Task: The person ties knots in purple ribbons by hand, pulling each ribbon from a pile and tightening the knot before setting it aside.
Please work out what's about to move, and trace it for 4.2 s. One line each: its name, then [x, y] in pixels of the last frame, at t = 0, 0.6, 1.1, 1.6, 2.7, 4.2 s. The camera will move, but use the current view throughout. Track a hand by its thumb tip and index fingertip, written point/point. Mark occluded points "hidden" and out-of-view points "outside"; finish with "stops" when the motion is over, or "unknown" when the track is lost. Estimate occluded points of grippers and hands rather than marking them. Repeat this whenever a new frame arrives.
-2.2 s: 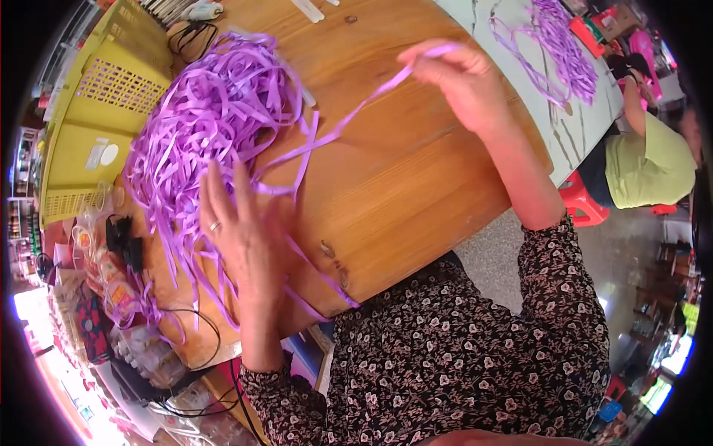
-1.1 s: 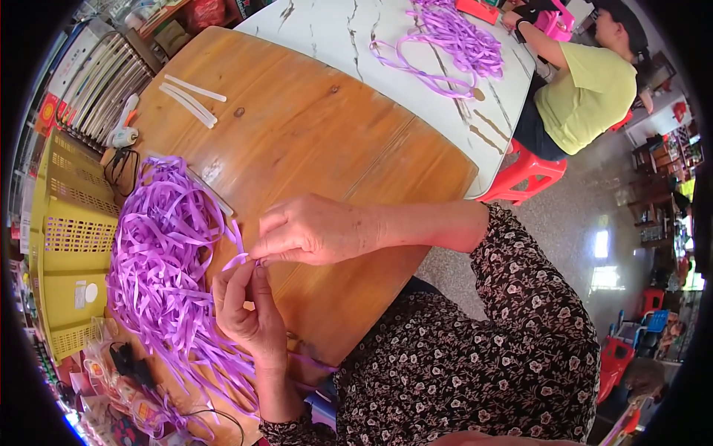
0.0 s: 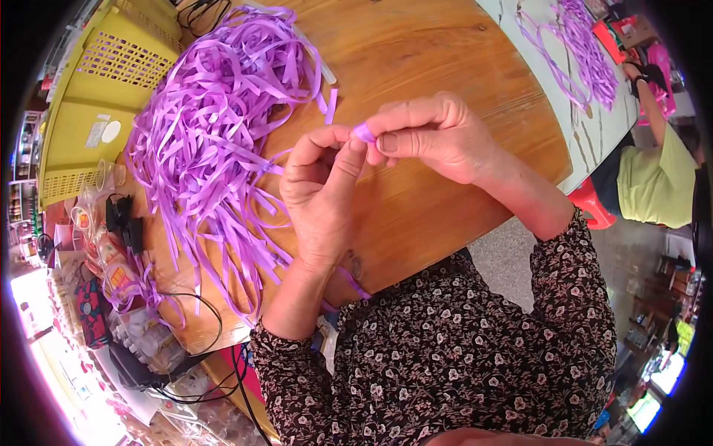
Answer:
purple satin ribbon: [361, 134] [358, 129] [363, 142] [358, 178] [347, 135] [356, 131]
right hand: [388, 144]/[363, 135] [378, 138]/[363, 123] [380, 148]/[363, 134] [385, 150]/[356, 137] [367, 139]/[365, 129] [376, 139]/[382, 136]

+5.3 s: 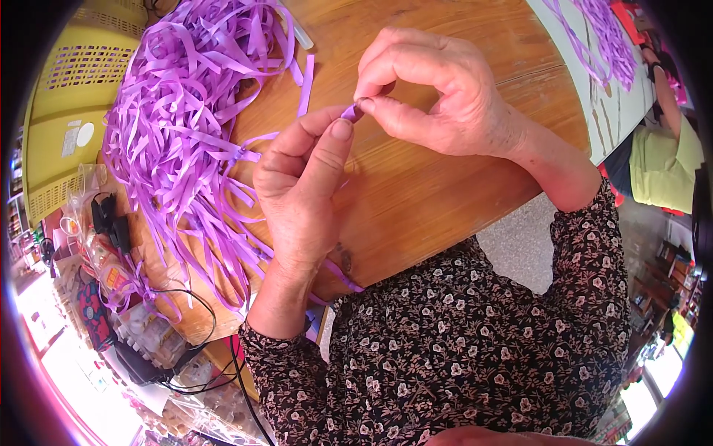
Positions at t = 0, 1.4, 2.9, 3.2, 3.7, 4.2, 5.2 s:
purple satin ribbon: [350, 113] [339, 117] [335, 108] [390, 95] [333, 117] [323, 107] [334, 115]
left hand: [343, 127]/[350, 112] [318, 125]/[322, 124] [228, 138]/[189, 106] [369, 126]/[375, 113] [319, 123]/[309, 77] [302, 127]/[300, 124] [320, 130]/[313, 120]
right hand: [376, 102]/[375, 97] [396, 95]/[384, 74] [387, 137]/[378, 124] [412, 99]/[407, 83] [344, 122]/[316, 113] [370, 82]/[350, 69] [359, 101]/[335, 88]

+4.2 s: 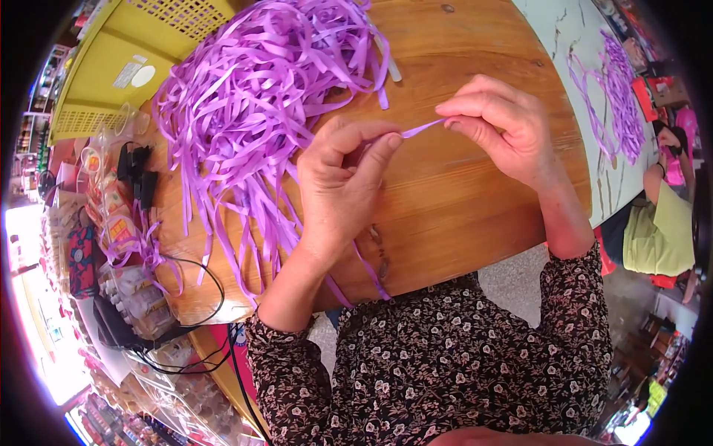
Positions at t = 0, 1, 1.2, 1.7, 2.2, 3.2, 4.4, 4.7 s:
purple satin ribbon: [414, 130] [420, 139] [423, 145] [413, 146] [436, 120] [412, 134] [410, 150] [420, 149]
left hand: [392, 141]/[390, 137] [403, 147]/[403, 138] [402, 158]/[413, 142] [399, 150]/[399, 135] [411, 148]/[409, 137] [411, 145]/[413, 141] [416, 153]/[410, 149] [418, 160]/[416, 153]
right hand: [453, 123]/[446, 109] [443, 134]/[429, 119] [432, 150]/[416, 142] [435, 155]/[427, 147] [461, 139]/[433, 120] [427, 149]/[418, 125] [431, 163]/[428, 143] [438, 145]/[432, 145]

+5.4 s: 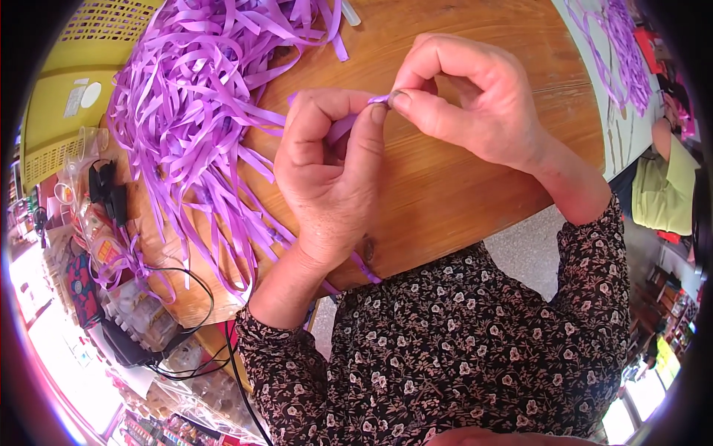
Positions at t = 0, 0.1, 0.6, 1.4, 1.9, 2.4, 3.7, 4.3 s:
purple satin ribbon: [377, 100] [369, 100] [380, 108] [369, 96] [367, 102] [368, 105] [362, 105] [378, 98]
left hand: [378, 114]/[368, 109] [372, 111]/[363, 106] [369, 115]/[380, 101] [355, 104]/[365, 93] [356, 107]/[371, 100] [355, 106]/[367, 101] [371, 104]/[368, 103] [369, 108]/[369, 93]
right hand: [408, 105]/[409, 103] [400, 105]/[399, 101] [404, 93]/[394, 97] [393, 103]/[388, 83] [393, 113]/[385, 92] [401, 103]/[398, 98] [392, 118]/[393, 103] [391, 87]/[390, 88]

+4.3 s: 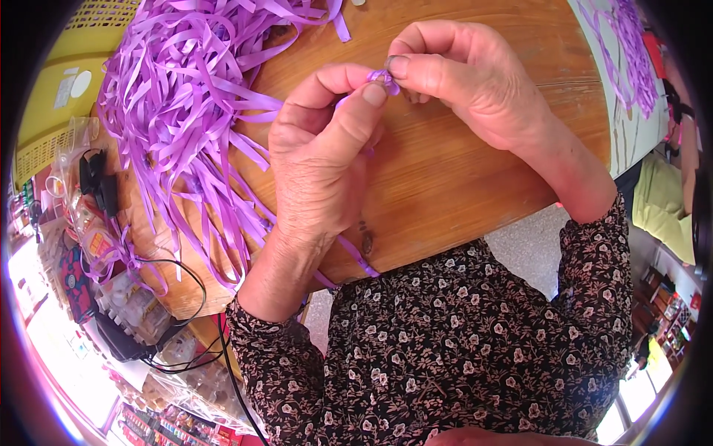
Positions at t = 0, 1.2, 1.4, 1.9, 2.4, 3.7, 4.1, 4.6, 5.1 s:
purple satin ribbon: [382, 80] [369, 77] [377, 82] [381, 85] [394, 90] [403, 88] [401, 85] [400, 82] [394, 90]
left hand: [373, 91]/[372, 75] [358, 87]/[367, 76] [367, 90]/[369, 76] [373, 97]/[377, 82] [384, 99]/[383, 85] [396, 111]/[390, 83] [390, 108]/[381, 83] [385, 101]/[381, 81] [379, 102]/[374, 91]
right hand: [397, 70]/[395, 70] [398, 86]/[387, 65] [402, 91]/[391, 68] [409, 92]/[398, 68] [419, 80]/[408, 65] [427, 83]/[429, 76] [427, 74]/[427, 63] [425, 56]/[417, 36] [442, 95]/[425, 63]

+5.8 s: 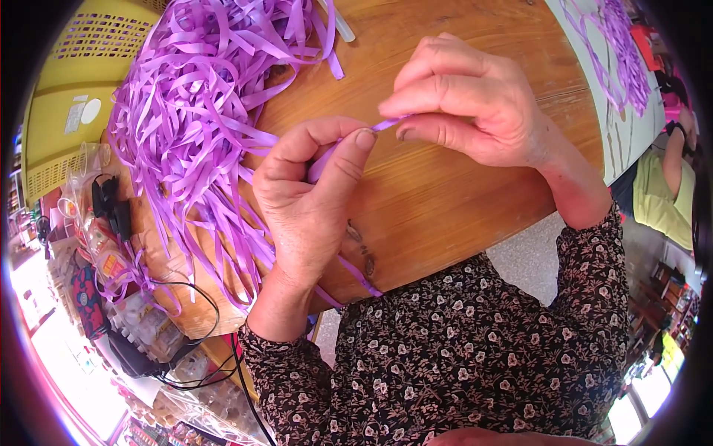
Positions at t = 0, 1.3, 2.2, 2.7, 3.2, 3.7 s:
purple satin ribbon: [381, 126] [364, 136] [432, 11] [421, 40] [379, 96] [332, 193]
left hand: [363, 139]/[359, 132] [376, 152]/[373, 125] [161, 205]/[155, 199] [143, 236]/[142, 231] [134, 218]/[127, 198] [292, 186]/[282, 150]
right hand: [410, 137]/[391, 102] [399, 147]/[379, 110] unknown

